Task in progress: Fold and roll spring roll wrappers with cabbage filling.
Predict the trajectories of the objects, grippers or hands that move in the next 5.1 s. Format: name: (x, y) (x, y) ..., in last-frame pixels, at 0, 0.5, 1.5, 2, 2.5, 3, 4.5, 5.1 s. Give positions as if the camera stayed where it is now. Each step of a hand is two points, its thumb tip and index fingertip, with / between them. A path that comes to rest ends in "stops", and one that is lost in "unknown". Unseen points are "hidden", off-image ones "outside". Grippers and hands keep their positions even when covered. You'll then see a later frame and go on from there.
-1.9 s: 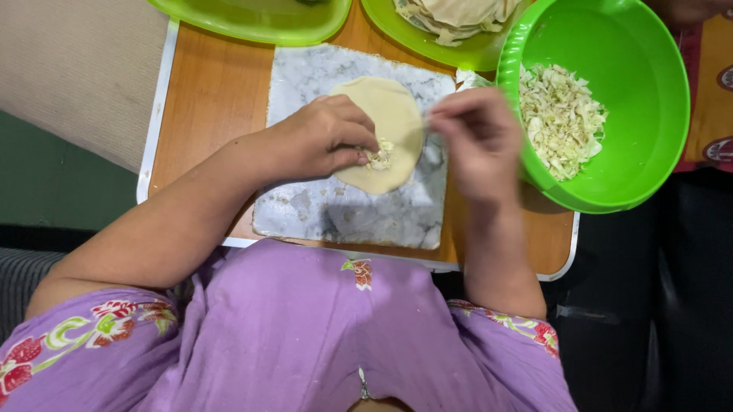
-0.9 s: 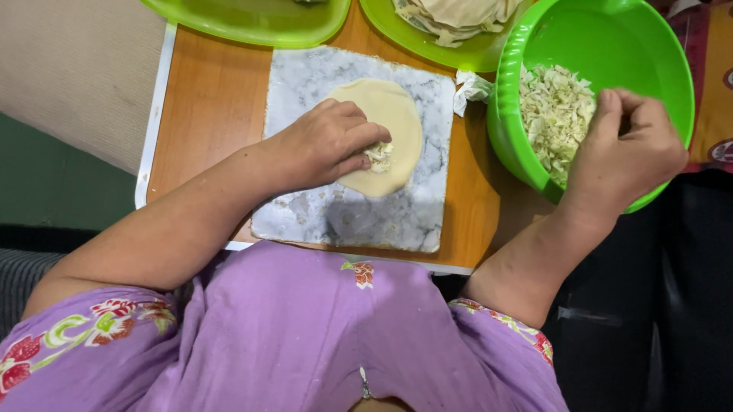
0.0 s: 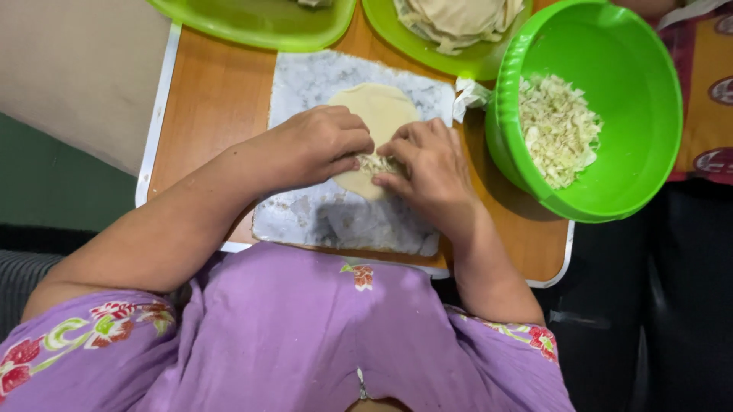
pinch of shredded cabbage: (376, 164) (372, 163) (389, 171) (389, 169) hidden hidden hidden hidden
left hand: (360, 170)/(363, 154) (361, 175)/(373, 151) (365, 183)/(376, 170) (362, 189)/(369, 177) (365, 195)/(369, 182) (372, 179)/(372, 167) (378, 174)/(376, 168) (379, 168)/(378, 157)
right hand: (377, 182)/(381, 154) (363, 197)/(372, 143) (386, 198)/(392, 193) (380, 205)/(391, 206) (387, 180)/(391, 176) (386, 185)/(395, 176) (389, 179)/(393, 173) (392, 172)/(394, 159)

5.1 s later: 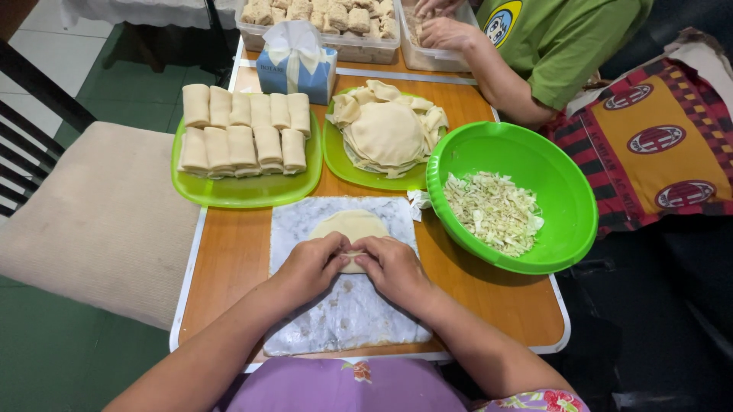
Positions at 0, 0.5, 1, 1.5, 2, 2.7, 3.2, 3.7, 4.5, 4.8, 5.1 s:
left hand: (348, 259)/(346, 251) (346, 256)/(347, 251) (340, 259)/(347, 254) (351, 271)/(348, 264) (347, 266)/(352, 251) (364, 297)/(371, 271) (368, 297)/(369, 273) (372, 300)/(370, 274) (370, 269)/(370, 254) (363, 251)/(372, 221) (350, 234)/(368, 218)
right hand: (358, 259)/(357, 248) (361, 253)/(362, 249) (362, 259)/(358, 258) (370, 265)/(357, 260) (372, 265)/(360, 256) (376, 263)/(368, 238) (389, 278)/(386, 265) (386, 271)/(387, 266) (382, 267)/(380, 261) (375, 270)/(374, 263) (363, 266)/(363, 258)

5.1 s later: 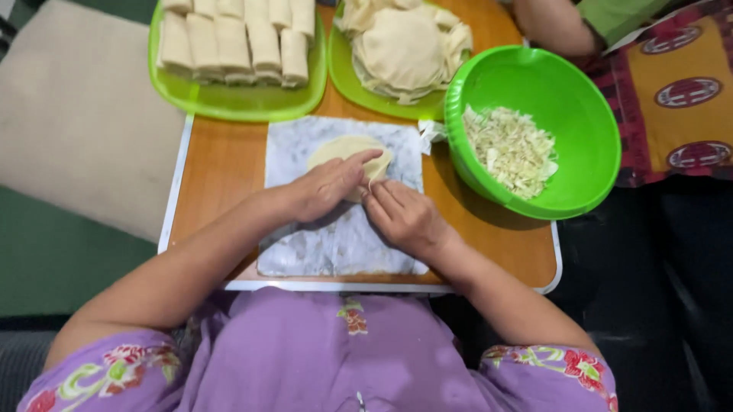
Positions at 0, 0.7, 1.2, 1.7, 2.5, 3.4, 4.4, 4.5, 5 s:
round spring roll wrapper: (349, 166) (346, 167) (354, 167) (363, 173) (352, 181) (360, 178) (357, 173) (352, 174) (329, 168)
left hand: (358, 167)/(379, 151) (350, 163)/(372, 158) (348, 157)/(368, 153) (361, 177)/(374, 160) (366, 162)/(378, 160) (369, 196)/(383, 177) (356, 161)/(376, 139) (342, 179)/(355, 163) (333, 212)/(338, 197)
right hand: (370, 203)/(371, 195) (360, 215)/(356, 203) (347, 214)/(346, 199) (351, 217)/(347, 208) (356, 224)/(344, 204) (353, 220)/(346, 207) (351, 220)/(343, 203) (348, 217)/(340, 203) (356, 195)/(347, 164)

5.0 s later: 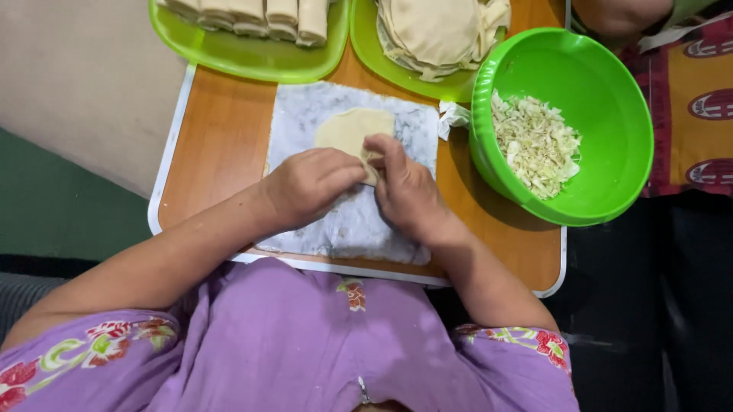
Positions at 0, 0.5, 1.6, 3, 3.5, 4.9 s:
left hand: (352, 190)/(361, 174) (361, 213)/(373, 189) (365, 227)/(380, 194) (318, 157)/(317, 138) (313, 180)/(305, 162) (345, 171)/(341, 160)
right hand: (376, 174)/(373, 139) (373, 173)/(367, 133) (387, 151)/(391, 146) (348, 197)/(346, 165) (350, 183)/(334, 164) (377, 177)/(363, 132)

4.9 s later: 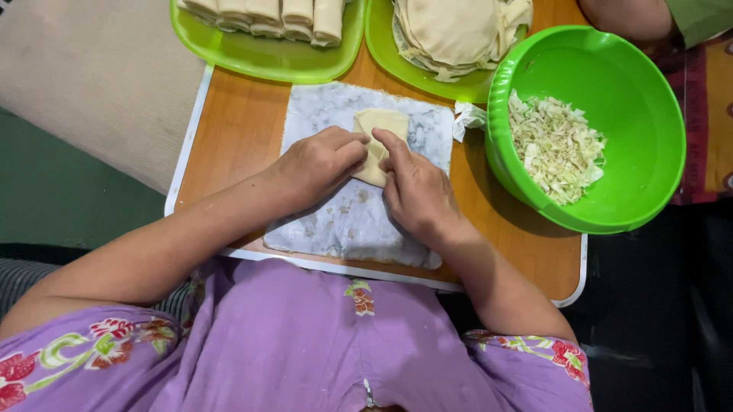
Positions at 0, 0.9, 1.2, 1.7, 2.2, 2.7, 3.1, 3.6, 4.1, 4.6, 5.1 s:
left hand: (359, 169)/(356, 158) (370, 197)/(385, 160) (372, 208)/(386, 170) (374, 205)/(382, 174) (376, 206)/(380, 175) (375, 206)/(381, 174) (376, 205)/(382, 172) (372, 203)/(388, 159) (358, 184)/(383, 149) (370, 168)/(386, 144) (373, 145)/(396, 116)
right hand: (391, 175)/(379, 129) (390, 166)/(390, 126) (403, 160)/(396, 128) (384, 117)/(359, 98) (376, 122)/(369, 115) (381, 102)/(376, 97) (374, 136)/(361, 124) (385, 127)/(375, 112) (383, 199)/(393, 150) (397, 167)/(397, 140) (401, 153)/(408, 125)

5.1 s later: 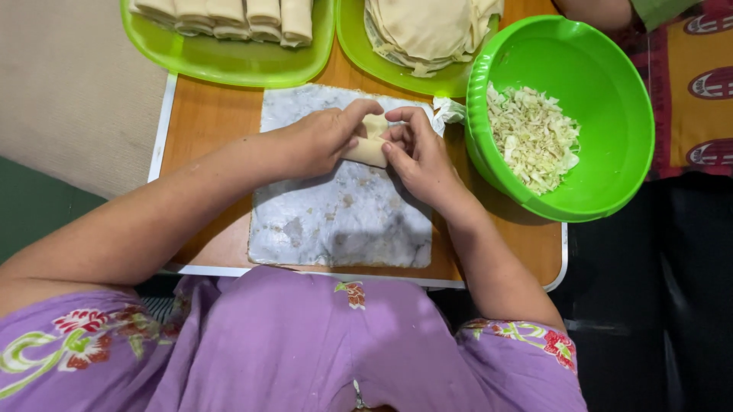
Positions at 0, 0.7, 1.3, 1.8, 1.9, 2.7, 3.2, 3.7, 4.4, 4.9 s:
round spring roll wrapper: (366, 142) (365, 140) (359, 137) (358, 136) (360, 136) (359, 140) (346, 151) (350, 144) (350, 138) (352, 150)
left hand: (355, 141)/(376, 110) (356, 137)/(363, 117) (336, 130)/(341, 121) (344, 147)/(345, 136) (348, 160)/(348, 135) (336, 155)/(351, 135) (336, 174)/(339, 152) (337, 133)/(337, 130) (339, 139)/(340, 118) (336, 164)/(344, 140)
right hand: (384, 147)/(389, 119) (384, 139)/(391, 128) (372, 161)/(369, 150) (365, 167)/(362, 146) (370, 161)/(366, 142) (371, 160)/(367, 140) (359, 174)/(358, 155) (367, 139)/(369, 132) (370, 145)/(368, 122) (354, 176)/(351, 124)

